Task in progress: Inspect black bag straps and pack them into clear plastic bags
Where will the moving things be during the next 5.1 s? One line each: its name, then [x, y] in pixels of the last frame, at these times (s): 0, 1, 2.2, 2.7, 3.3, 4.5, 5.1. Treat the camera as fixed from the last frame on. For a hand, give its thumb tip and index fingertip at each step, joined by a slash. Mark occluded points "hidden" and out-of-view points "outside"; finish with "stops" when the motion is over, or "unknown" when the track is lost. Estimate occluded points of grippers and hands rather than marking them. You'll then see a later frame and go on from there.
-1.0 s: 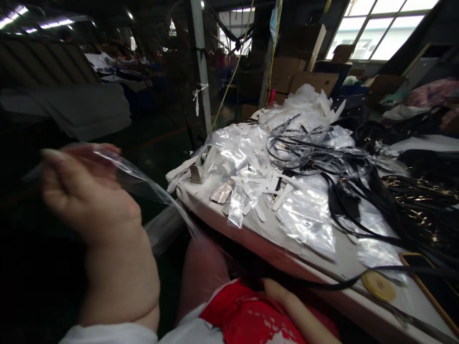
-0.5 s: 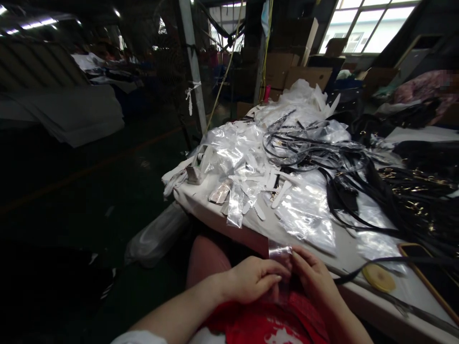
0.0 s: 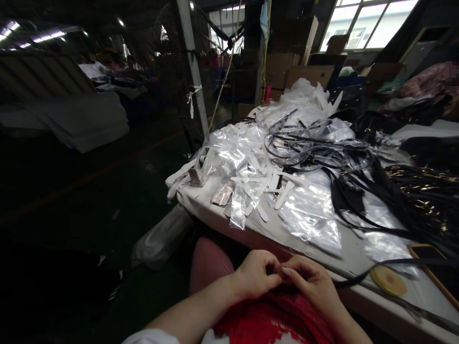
long clear plastic sleeve: [282, 271] [286, 269] [287, 283] [287, 281] [289, 285] [288, 264] [310, 284]
black bag strap with gold clasps: [387, 262] [387, 262] [387, 262] [387, 262] [387, 262] [387, 262] [347, 234]
left hand: [288, 282]/[282, 279] [285, 282]/[280, 283] [290, 295]/[282, 294] [291, 291]/[284, 293] [293, 293]/[286, 294] [287, 277]/[284, 284] [310, 302]/[305, 311]
right hand: [284, 270]/[283, 273] [384, 281]/[385, 269] [291, 283]/[300, 298] [288, 281]/[299, 296] [287, 288]/[299, 290] [311, 284]/[310, 294] [335, 248]/[323, 243]

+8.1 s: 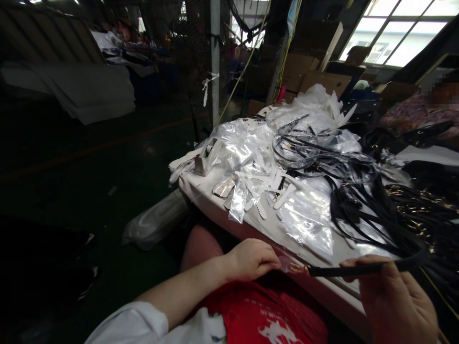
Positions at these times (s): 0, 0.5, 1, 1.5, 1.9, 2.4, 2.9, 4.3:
long clear plastic sleeve: [288, 265] [290, 272] [289, 274] [289, 250] [284, 252] [281, 246] [283, 243] [286, 245]
black bag strap with gold clasps: [402, 265] [407, 267] [388, 254] [320, 239] [336, 244] [347, 243] [342, 239] [334, 249]
left hand: [279, 269]/[282, 271] [281, 277]/[283, 279] [288, 270]/[293, 281] [284, 251]/[285, 265] [278, 247]/[277, 260] [280, 238]/[280, 250] [283, 234]/[280, 248] [287, 233]/[280, 245]
right hand: [386, 269]/[369, 263] [389, 271]/[371, 264] [361, 258]/[346, 257] [315, 243]/[304, 235] [306, 241]/[296, 232] [303, 240]/[292, 229] [322, 229]/[305, 229] [353, 238]/[343, 233]

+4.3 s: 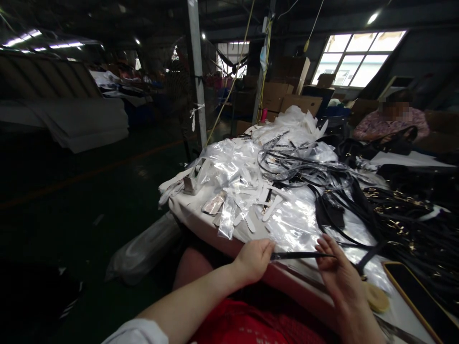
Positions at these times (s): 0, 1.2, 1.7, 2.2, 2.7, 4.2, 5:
long clear plastic sleeve: [273, 257] [277, 259] [276, 259] [283, 250] [304, 240] [303, 249] [270, 275]
black bag strap with gold clasps: [316, 255] [309, 235] [300, 238] [316, 235] [324, 224] [324, 234] [322, 230]
left hand: [272, 244]/[268, 258] [279, 235]/[279, 255] [277, 234]/[278, 255] [285, 230]/[287, 246] [309, 222]/[313, 240] [330, 256]/[317, 256] [318, 240]/[318, 250]
right hand: [332, 242]/[325, 239] [316, 227]/[319, 240] [303, 230]/[314, 245] [334, 222]/[334, 235] [331, 208]/[339, 228] [333, 221]/[340, 244] [325, 217]/[332, 234]

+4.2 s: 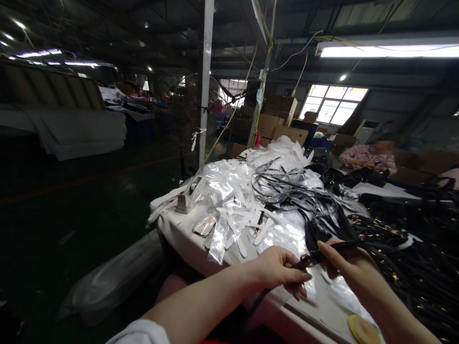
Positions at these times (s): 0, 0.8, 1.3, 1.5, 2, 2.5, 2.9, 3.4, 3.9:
long clear plastic sleeve: [294, 273] [262, 302] [283, 273] [291, 264] [289, 257] [272, 265] [267, 274] [271, 281] [274, 288]
black bag strap with gold clasps: [312, 258] [311, 254] [307, 256] [304, 249] [316, 240] [323, 216] [277, 260] [278, 273] [278, 285]
left hand: [318, 280]/[307, 282] [307, 263]/[307, 275] [296, 248]/[301, 270] [299, 240]/[304, 264] [297, 234]/[305, 251] [314, 204]/[315, 224] [317, 193]/[313, 217] unknown
right hand: [319, 244]/[327, 268] [312, 240]/[319, 258] [316, 235]/[315, 246] [298, 239]/[308, 256] [333, 212]/[327, 226] [355, 160]/[322, 180] [313, 204]/[278, 214] unknown

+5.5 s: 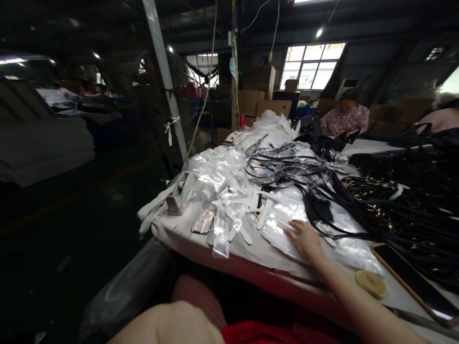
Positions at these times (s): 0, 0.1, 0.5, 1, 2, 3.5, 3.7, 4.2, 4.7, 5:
long clear plastic sleeve: [287, 227] [289, 229] [279, 246] [280, 287] [286, 277] [286, 295] [287, 292] [286, 297] [290, 298] [284, 292]
right hand: [287, 228]/[288, 224] [294, 225]/[291, 226] [284, 251]/[274, 245] [293, 238]/[284, 239] [324, 301]/[321, 286] [292, 285]/[297, 296] [291, 285]/[297, 294] [287, 288]/[296, 304] [286, 297]/[298, 301] [287, 293]/[283, 285]

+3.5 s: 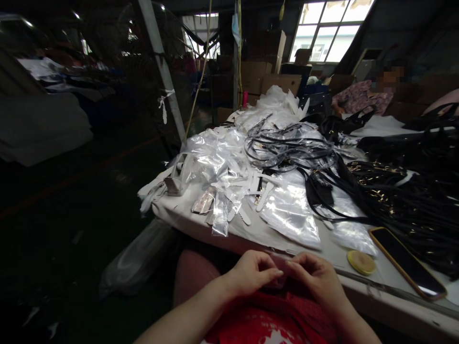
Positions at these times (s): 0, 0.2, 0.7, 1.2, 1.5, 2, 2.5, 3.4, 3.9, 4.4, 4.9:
long clear plastic sleeve: [280, 271] [282, 269] [281, 273] [284, 274] [279, 269] [278, 275] [276, 263] [302, 274] [316, 270] [315, 271] [310, 259]
black bag strap with gold clasps: hidden hidden hidden hidden hidden [327, 216] [325, 214] [310, 261] [336, 250] [344, 244] [354, 223]
left hand: [286, 274]/[278, 279] [283, 276]/[278, 280] [286, 283]/[281, 287] [290, 283]/[283, 287] [286, 279]/[282, 283] [288, 290]/[277, 288] [282, 265]/[277, 278] [299, 274]/[302, 274] [309, 271]/[304, 271] [311, 275]/[310, 268] [303, 257]/[308, 263]
right hand: [288, 263]/[291, 273] [286, 264]/[291, 271] [282, 266]/[290, 279] [281, 274]/[292, 277] [282, 270]/[279, 263] [273, 275]/[286, 280] [322, 215]/[321, 220] [311, 258]/[332, 272] [367, 239]/[365, 236] [374, 244]/[370, 248] [385, 185]/[373, 193]

